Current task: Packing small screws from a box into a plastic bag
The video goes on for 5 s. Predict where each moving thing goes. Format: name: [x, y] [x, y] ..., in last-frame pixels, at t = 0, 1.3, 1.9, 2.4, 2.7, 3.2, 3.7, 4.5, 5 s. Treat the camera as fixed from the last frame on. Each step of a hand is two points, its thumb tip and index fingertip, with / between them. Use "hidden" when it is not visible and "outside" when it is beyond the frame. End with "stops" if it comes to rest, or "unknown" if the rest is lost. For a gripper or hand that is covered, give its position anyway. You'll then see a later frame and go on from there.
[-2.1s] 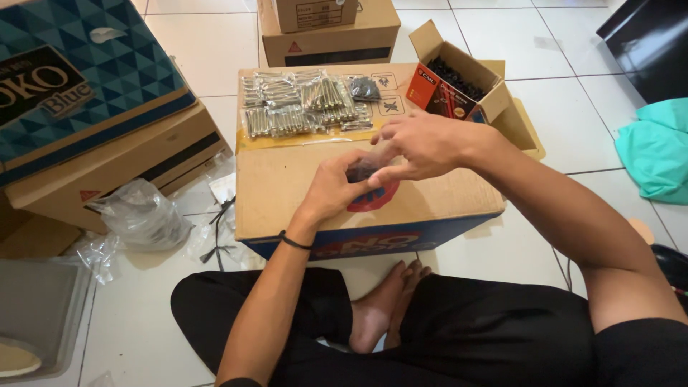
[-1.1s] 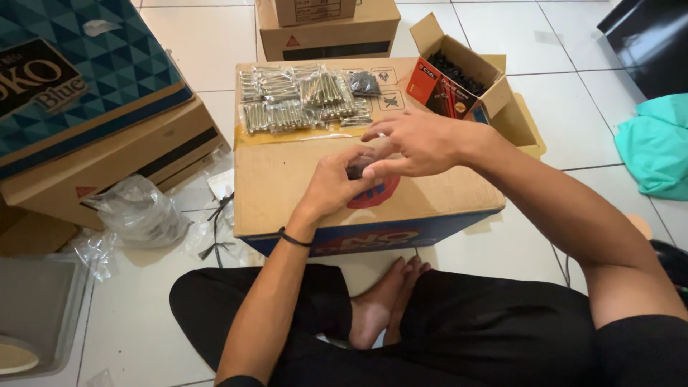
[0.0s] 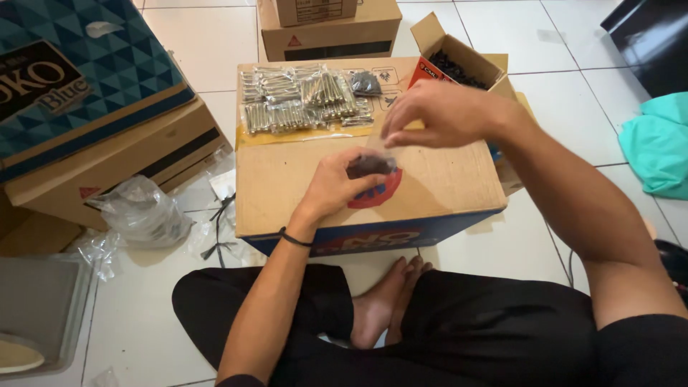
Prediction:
small clear plastic bag of black screws: [371, 163] [370, 142] stops
left hand: [385, 180]/[382, 154] [383, 154]/[386, 146] stops
right hand: [386, 146]/[387, 153] [466, 81]/[468, 71] [451, 70]/[458, 65] [466, 82]/[467, 84] [468, 82]/[470, 87] [441, 57]/[443, 53] [389, 131]/[395, 129] [467, 84]/[473, 76] [474, 84]/[471, 86]

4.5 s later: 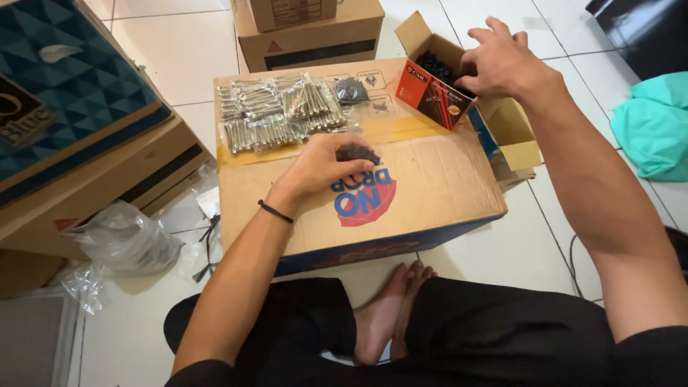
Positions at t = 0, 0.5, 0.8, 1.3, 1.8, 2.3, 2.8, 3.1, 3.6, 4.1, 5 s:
right hand: [455, 83]/[461, 73] [462, 83]/[459, 85] [463, 72]/[462, 75] [392, 95]/[394, 92] [375, 140]/[374, 137] [353, 146]/[366, 157] [349, 160]/[361, 168] [347, 160]/[361, 164] [347, 166]/[368, 164] [346, 166]/[370, 162] [360, 145]/[360, 144]

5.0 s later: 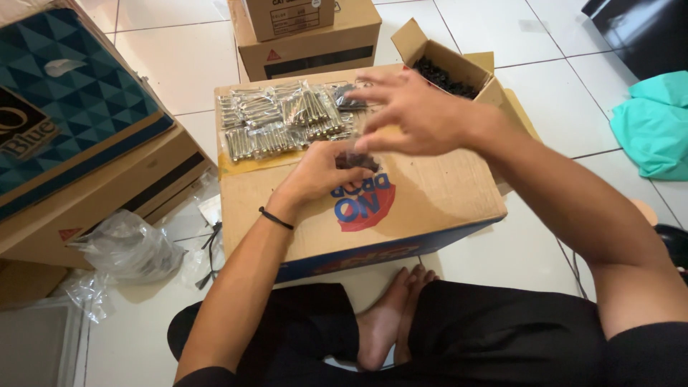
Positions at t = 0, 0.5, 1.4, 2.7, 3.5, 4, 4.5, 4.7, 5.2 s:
right hand: [359, 152]/[359, 150] [448, 82]/[455, 80] [455, 93]/[452, 89] [451, 67]/[458, 70] [375, 112]/[375, 109] [367, 122]/[367, 121] [372, 177]/[370, 167] [370, 172]/[355, 161] [370, 169]/[360, 155]

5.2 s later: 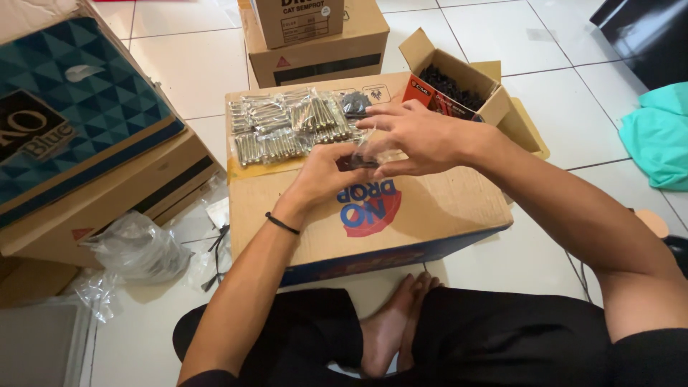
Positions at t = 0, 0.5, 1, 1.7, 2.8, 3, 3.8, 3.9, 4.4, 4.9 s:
small clear plastic bag of black screws: [360, 158] [357, 155] [362, 158] [370, 160] [373, 159] [376, 161] [372, 162] stops
left hand: [379, 176]/[372, 165] [373, 172]/[372, 153] [372, 172]/[369, 147] [375, 176]/[371, 152] [371, 179]/[367, 153] [372, 179]/[370, 156] [375, 182]/[365, 163] [371, 179]/[366, 162] stops
right hand: [376, 176]/[366, 163] [377, 159]/[360, 126] [367, 174]/[362, 161] [376, 172]/[385, 167] [381, 173]/[381, 162] [382, 175]/[382, 167] [375, 177]/[396, 177] [378, 178]/[386, 173] [376, 178]/[390, 173] [376, 181]/[381, 171]

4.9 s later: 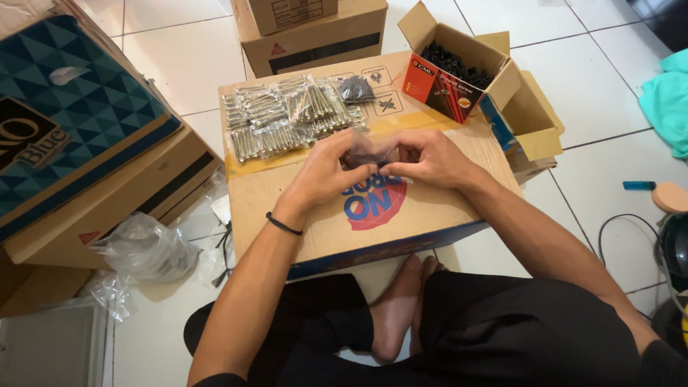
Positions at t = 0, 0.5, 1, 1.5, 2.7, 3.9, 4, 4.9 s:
left hand: [374, 171]/[373, 152] [373, 172]/[374, 154] [372, 173]/[372, 153] [371, 175]/[370, 151] [378, 174]/[374, 145] [375, 186]/[376, 156] [375, 185]/[377, 155] [380, 179]/[379, 157]

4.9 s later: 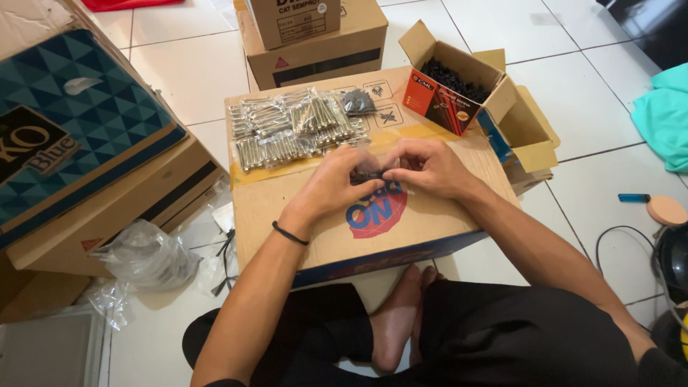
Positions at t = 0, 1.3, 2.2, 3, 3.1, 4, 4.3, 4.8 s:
small black screw: hidden hidden hidden [399, 86] [386, 108] hidden hidden hidden
right hand: [384, 176]/[382, 163] [460, 80]/[455, 64] [457, 75]/[459, 62] [405, 80]/[406, 77] [388, 104]/[394, 102] [375, 164]/[380, 148] [381, 159]/[393, 155] [446, 84]/[449, 76]

